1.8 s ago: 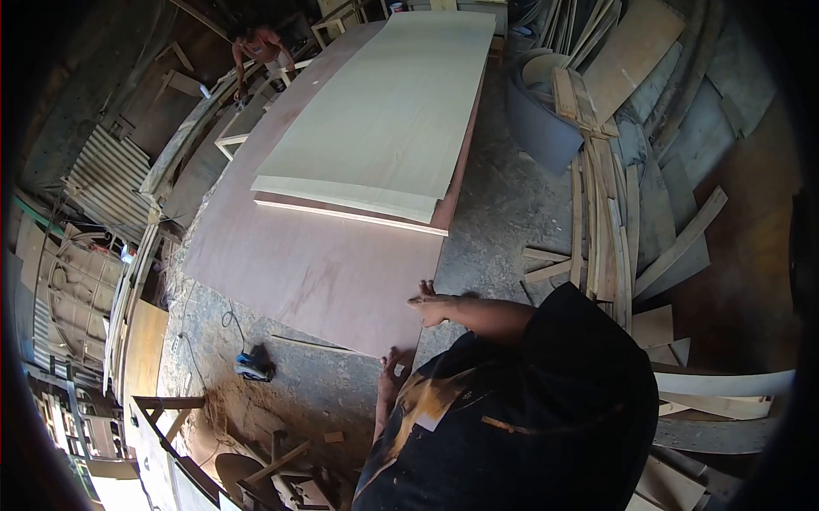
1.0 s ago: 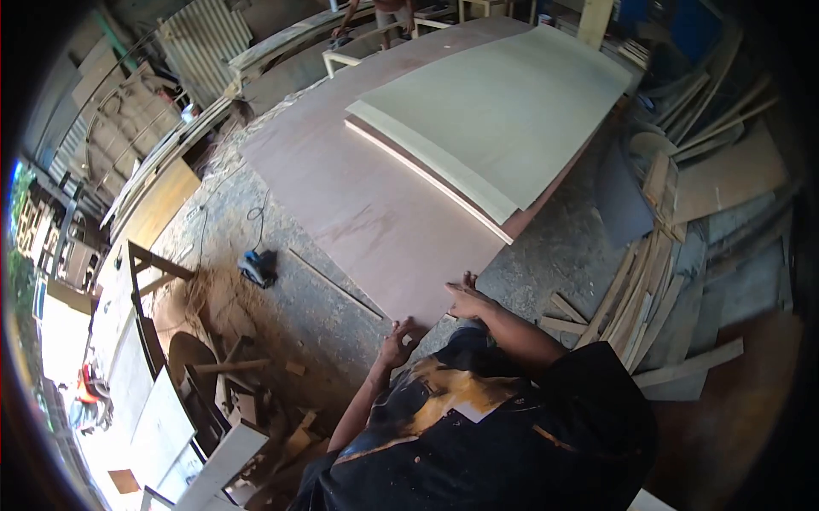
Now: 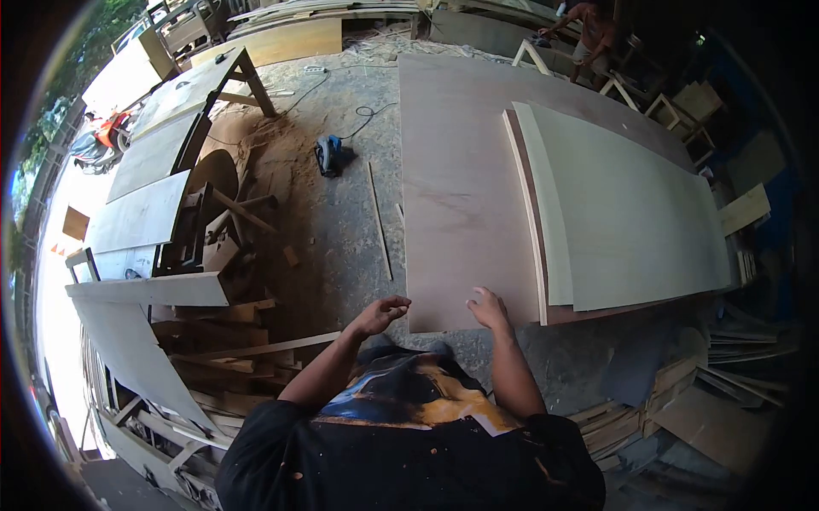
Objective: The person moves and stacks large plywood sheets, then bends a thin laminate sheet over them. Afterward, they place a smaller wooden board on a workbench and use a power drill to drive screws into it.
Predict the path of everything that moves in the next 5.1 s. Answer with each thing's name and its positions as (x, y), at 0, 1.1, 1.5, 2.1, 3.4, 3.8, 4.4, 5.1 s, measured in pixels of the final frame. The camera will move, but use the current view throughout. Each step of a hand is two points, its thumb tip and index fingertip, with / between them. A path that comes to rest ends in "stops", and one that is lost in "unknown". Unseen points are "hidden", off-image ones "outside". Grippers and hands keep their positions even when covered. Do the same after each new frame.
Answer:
blue and black cordless drill: hidden (133, 277) (133, 277) (133, 277) (135, 154) (143, 154) (131, 162) (119, 184)
left hand: (404, 311)/(408, 305) (207, 215)/(213, 210) (169, 165)/(171, 167) (135, 231)/(130, 244) (135, 158)/(131, 160) (138, 157)/(136, 158) (137, 208)/(132, 215) unknown
right hand: (468, 304)/(478, 290) (317, 238)/(318, 237) (303, 148)/(303, 150) (251, 140)/(251, 144) (142, 142)/(126, 144) (152, 154)/(147, 157) (134, 165)/(135, 167) (122, 185)/(125, 186)

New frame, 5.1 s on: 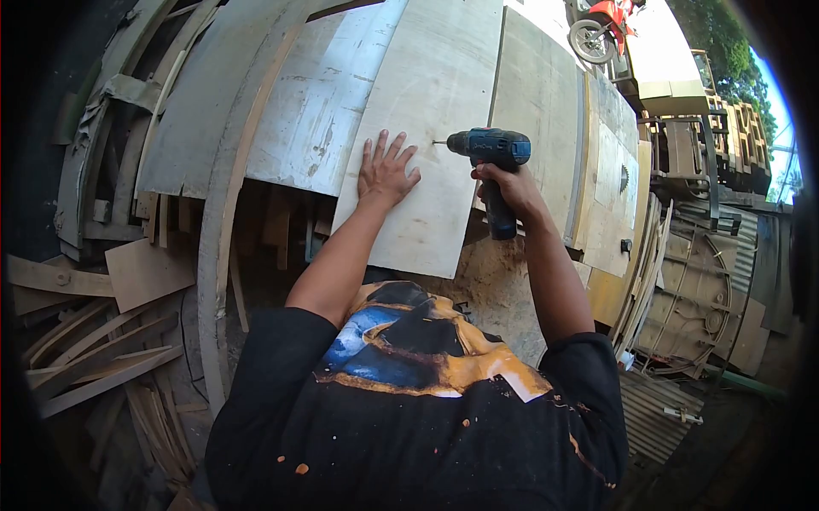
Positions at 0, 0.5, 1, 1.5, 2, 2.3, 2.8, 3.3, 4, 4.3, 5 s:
blue and black cordless drill: (494, 148) (500, 132) (487, 117) (490, 115) (521, 71) outside outside outside outside outside (439, 87)
right hand: (484, 168)/(482, 165) (492, 147)/(490, 145) (478, 140)/(477, 138) (481, 136)/(480, 134) (524, 81)/(518, 78) outside outside outside outside outside (465, 32)/(461, 21)

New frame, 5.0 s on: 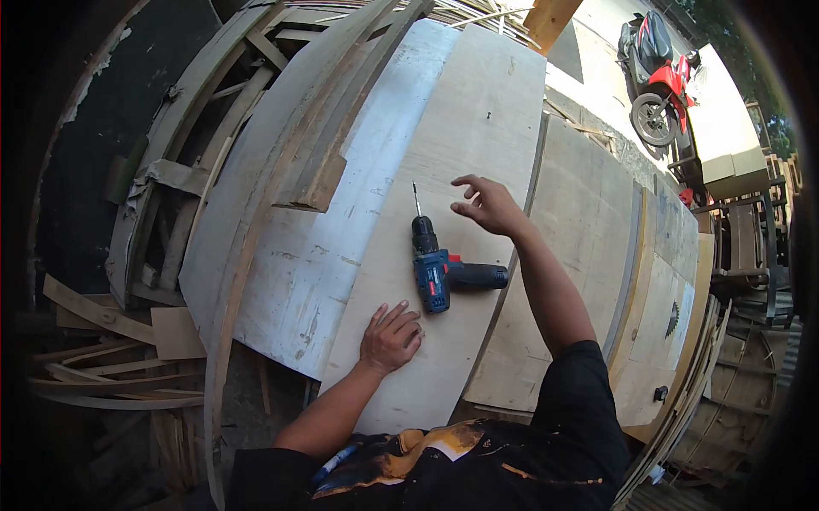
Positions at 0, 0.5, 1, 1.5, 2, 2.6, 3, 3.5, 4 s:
small dark screw: (489, 115) (490, 115) (490, 115) (458, 107) (410, 278) (410, 278) hidden hidden hidden
right hand: (462, 207)/(462, 186) (493, 119)/(496, 118) (488, 117)/(501, 125) (462, 105)/(466, 109) (446, 290)/(452, 280) (417, 476)/(431, 470) (378, 502)/(381, 496) outside outside

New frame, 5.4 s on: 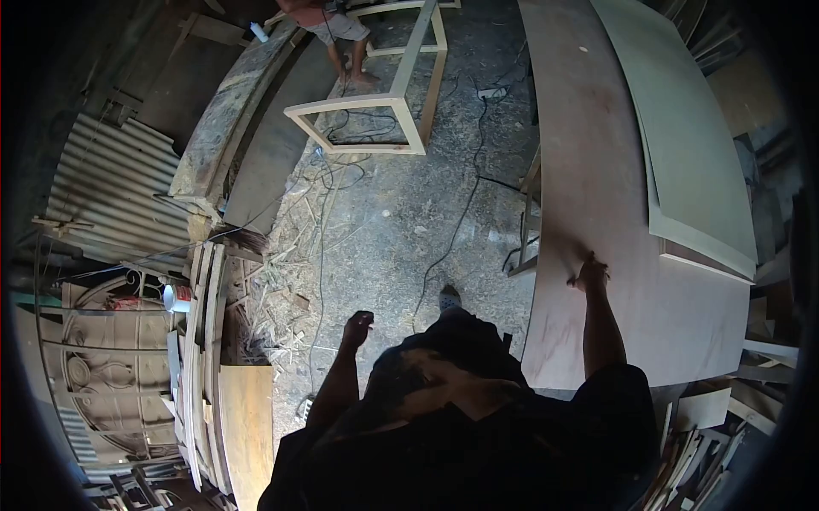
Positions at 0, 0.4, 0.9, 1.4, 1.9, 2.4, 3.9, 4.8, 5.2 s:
left hand: (370, 317)/(372, 317) (372, 232)/(374, 234) (379, 130)/(380, 133) (414, 92)/(418, 96) outside outside (352, 241)/(357, 243) (390, 346)/(392, 342) (359, 383)/(362, 378)
right hand: (571, 289)/(597, 253) (572, 270)/(597, 248) (538, 165)/(546, 163) (531, 105)/(532, 102) (444, 23)/(432, 29) (410, 54)/(404, 57) (309, 178)/(310, 179) (290, 292)/(291, 295) (286, 322)/(287, 323)

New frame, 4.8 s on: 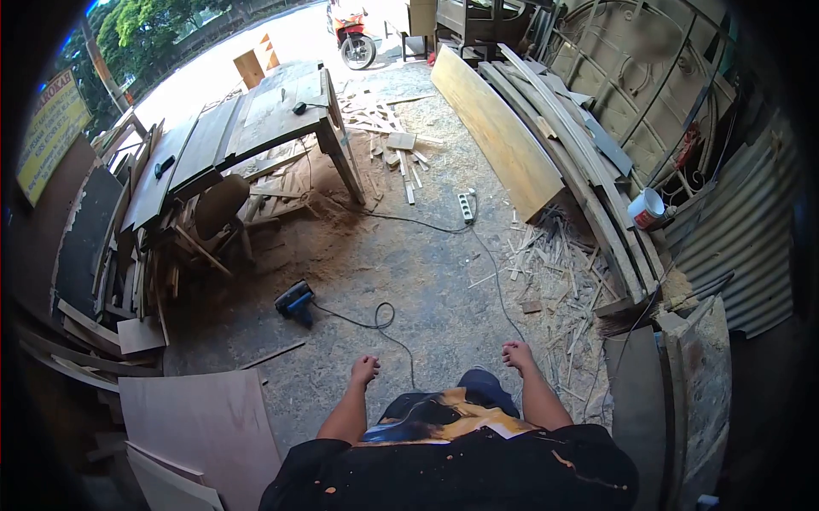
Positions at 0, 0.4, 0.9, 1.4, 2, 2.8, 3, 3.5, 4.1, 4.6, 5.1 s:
left hand: (376, 359)/(378, 362) (391, 304)/(392, 309) (383, 220)/(384, 224) (374, 155)/(375, 158) (396, 164)/(396, 169) (400, 166)/(401, 170) (409, 149)/(410, 154) outside/(469, 1) outside outside (429, 29)/(432, 31)
right hand: (506, 351)/(505, 348) (505, 308)/(504, 307) (465, 177)/(463, 177) (473, 196)/(472, 197) (480, 185)/(479, 185) (490, 196)/(489, 196) (491, 193)/(489, 193) (493, 189)/(492, 188) (495, 193)/(494, 192) (488, 188)/(487, 188) (485, 188)/(485, 188)

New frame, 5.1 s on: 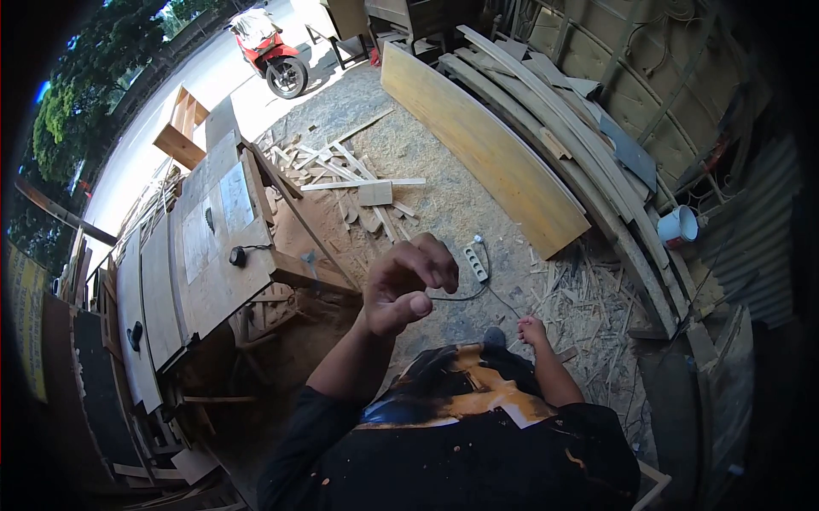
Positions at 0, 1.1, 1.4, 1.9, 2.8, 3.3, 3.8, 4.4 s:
left hand: (426, 300)/(434, 287) (423, 328)/(422, 327) (420, 339)/(419, 339) (421, 333)/(421, 334) (418, 337)/(419, 337) (410, 342)/(411, 343) (411, 347)/(411, 349) (430, 326)/(430, 328)
right hand: (520, 326)/(518, 323) (516, 324)/(514, 321) (524, 334)/(523, 331) (523, 328)/(521, 325) (525, 332)/(522, 330) (517, 332)/(515, 330) (518, 338)/(516, 337) (567, 336)/(565, 340)

